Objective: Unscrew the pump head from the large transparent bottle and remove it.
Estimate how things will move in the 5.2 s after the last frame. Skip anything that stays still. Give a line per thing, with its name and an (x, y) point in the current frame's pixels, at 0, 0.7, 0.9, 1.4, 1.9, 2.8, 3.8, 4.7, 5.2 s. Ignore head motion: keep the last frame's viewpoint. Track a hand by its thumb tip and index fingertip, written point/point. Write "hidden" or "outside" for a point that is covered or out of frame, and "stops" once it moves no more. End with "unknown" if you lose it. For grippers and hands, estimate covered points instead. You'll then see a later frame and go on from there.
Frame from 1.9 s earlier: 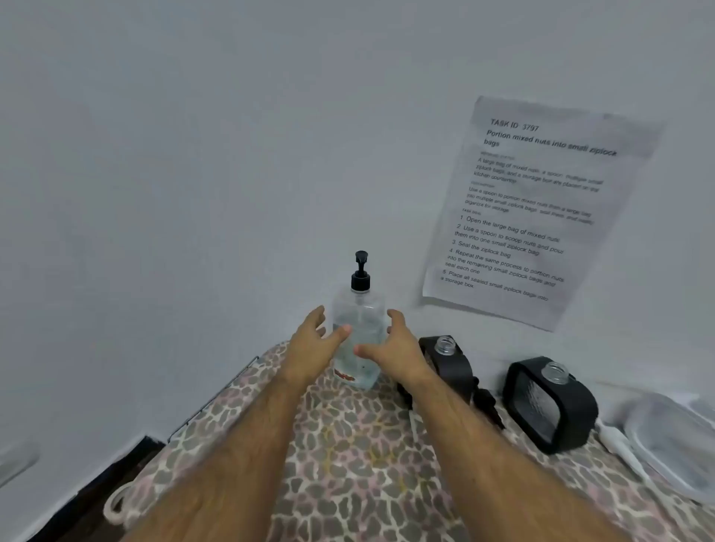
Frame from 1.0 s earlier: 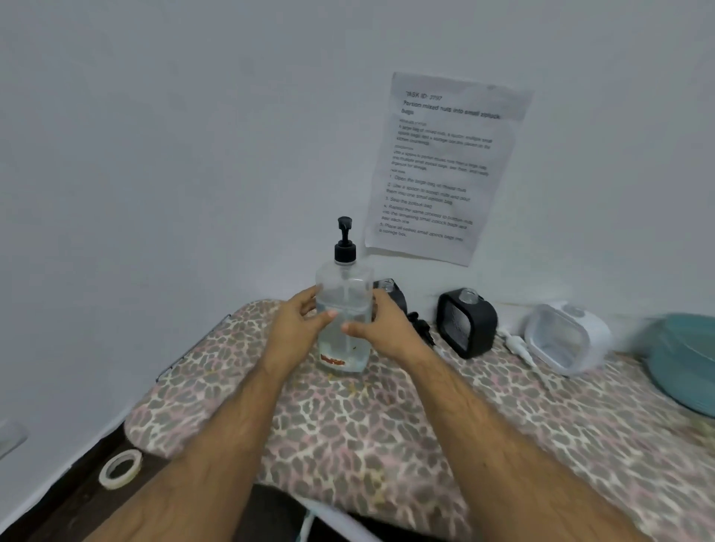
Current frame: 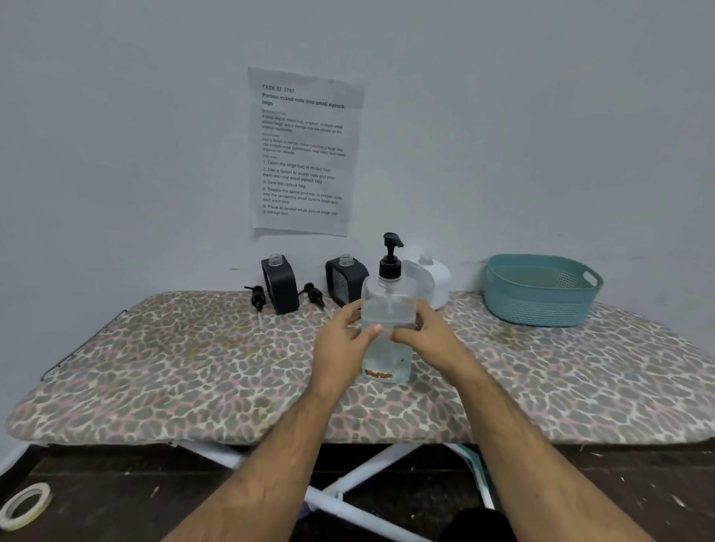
black pump head with long tube: (390, 266) (392, 266) (394, 266) (390, 266) (392, 267) (391, 265) (391, 263) (390, 261) (394, 230)
left hand: (381, 325)/(371, 297) (394, 263)/(403, 251) (396, 266)/(404, 254) (413, 267)/(392, 257) (386, 274)/(383, 243) (401, 276)/(379, 236) (406, 275)/(395, 254) (402, 272)/(391, 255) (405, 241)/(392, 222)
right hand: (384, 331)/(393, 306) (414, 277)/(390, 277) (416, 277)/(389, 277) (418, 278)/(391, 274) (422, 279)/(394, 278) (424, 281)/(396, 281) (423, 282)/(396, 283) (409, 275)/(398, 281) (412, 276)/(398, 280)

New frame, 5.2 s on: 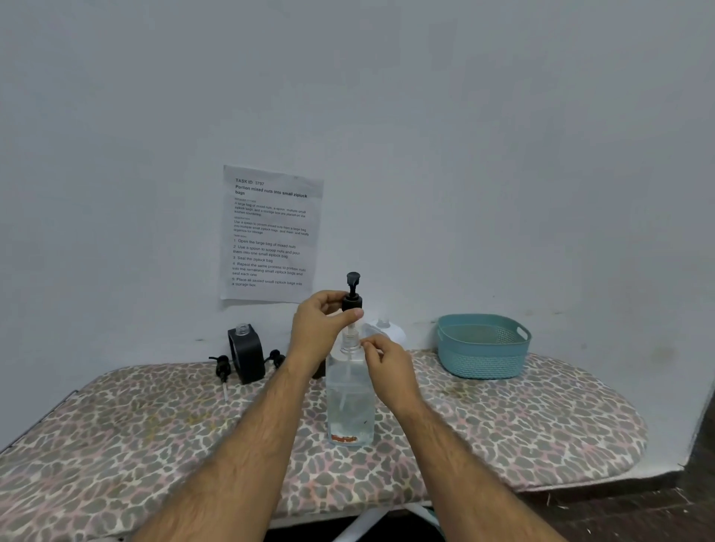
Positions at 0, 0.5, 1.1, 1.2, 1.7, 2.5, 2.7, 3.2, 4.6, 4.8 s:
black pump head with long tube: (352, 302) (332, 258) (307, 235) (303, 240) (305, 238) (232, 252) (209, 281) (198, 345) (147, 424) (145, 424)
left hand: (361, 311)/(350, 296) (342, 269)/(329, 251) (315, 245)/(306, 232) (314, 248)/(304, 236) (315, 247)/(305, 232) (243, 259)/(234, 251) (220, 287)/(211, 279) (209, 342)/(205, 350) (154, 418)/(140, 448) (148, 418)/(136, 443)
right hand: (370, 341)/(357, 345) (369, 342)/(358, 344) (368, 343)/(357, 343) (369, 343)/(358, 343) (369, 344)/(358, 344) (344, 349)/(363, 333) (333, 359)/(368, 333) (317, 376)/(369, 340) (322, 382)/(372, 345) (322, 382)/(372, 345)

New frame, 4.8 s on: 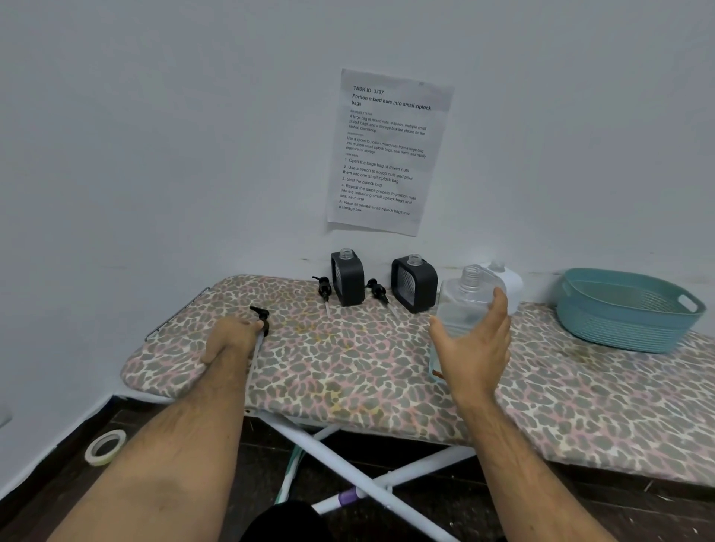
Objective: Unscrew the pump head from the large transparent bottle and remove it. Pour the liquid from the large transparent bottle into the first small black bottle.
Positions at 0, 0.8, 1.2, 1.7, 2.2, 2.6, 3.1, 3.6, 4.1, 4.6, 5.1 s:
small black square bottle: (347, 277) (347, 277) (347, 277) (347, 277) (345, 266) (351, 302) (363, 333) (374, 335) (380, 334) (378, 334) (374, 340)
left hand: (265, 321)/(256, 339) (370, 311)/(363, 299) (351, 302)/(343, 290) (331, 282)/(325, 273) (337, 287)/(324, 275) (355, 313)/(341, 290) (372, 337)/(345, 324) (378, 337)/(352, 324) (375, 353)/(354, 321) (378, 349)/(360, 324) (381, 350)/(362, 326)
right hand: (433, 317)/(497, 287) (445, 312)/(499, 285) (363, 309)/(374, 300) (341, 274)/(370, 265) (353, 278)/(363, 271) (372, 306)/(376, 287) (405, 332)/(405, 307) (503, 339)/(490, 365) (435, 354)/(474, 313) (432, 356)/(470, 318) (429, 355)/(465, 315)

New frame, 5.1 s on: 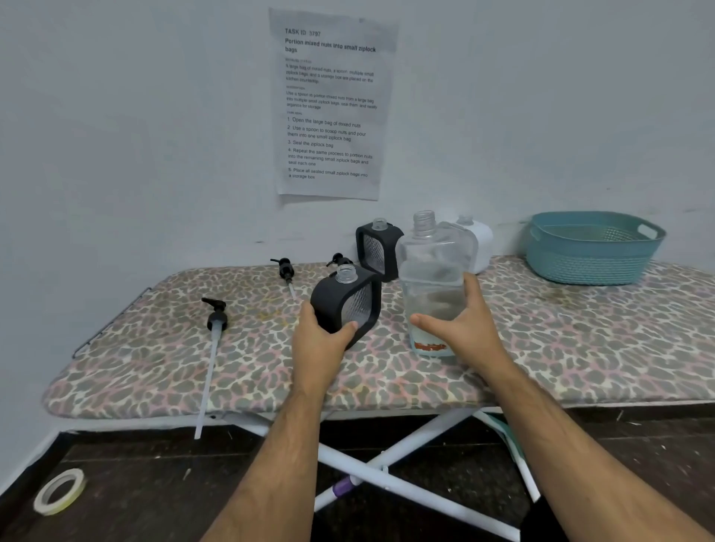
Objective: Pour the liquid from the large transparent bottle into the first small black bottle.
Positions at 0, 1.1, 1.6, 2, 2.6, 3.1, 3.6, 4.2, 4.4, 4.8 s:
large transparent bottle: (432, 287) (424, 308) (427, 303) (425, 300) (422, 294) stops
right hand: (410, 318)/(442, 269) (425, 337)/(428, 269) (428, 332)/(429, 263) (424, 331)/(427, 257) (419, 325)/(421, 251) stops

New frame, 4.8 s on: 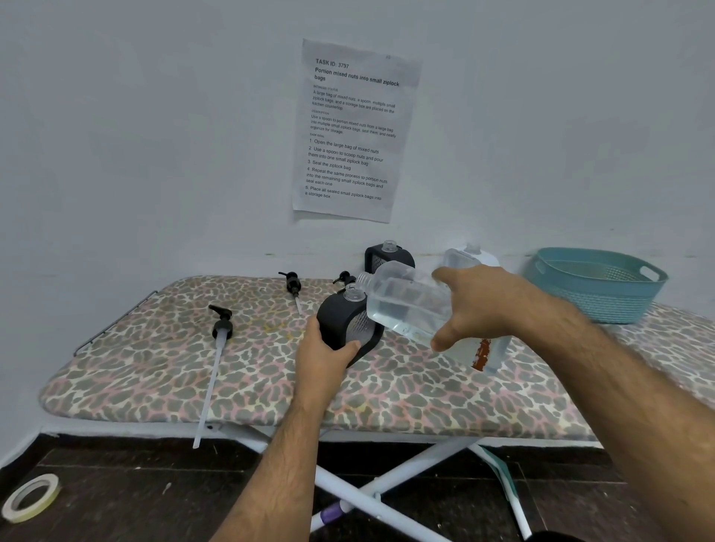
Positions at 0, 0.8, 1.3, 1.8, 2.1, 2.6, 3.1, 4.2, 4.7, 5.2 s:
left hand: (360, 340)/(338, 313) (359, 342)/(338, 312) (359, 342)/(338, 313) (361, 334)/(339, 314) (350, 315)/(338, 310) (345, 315)/(341, 313) stops

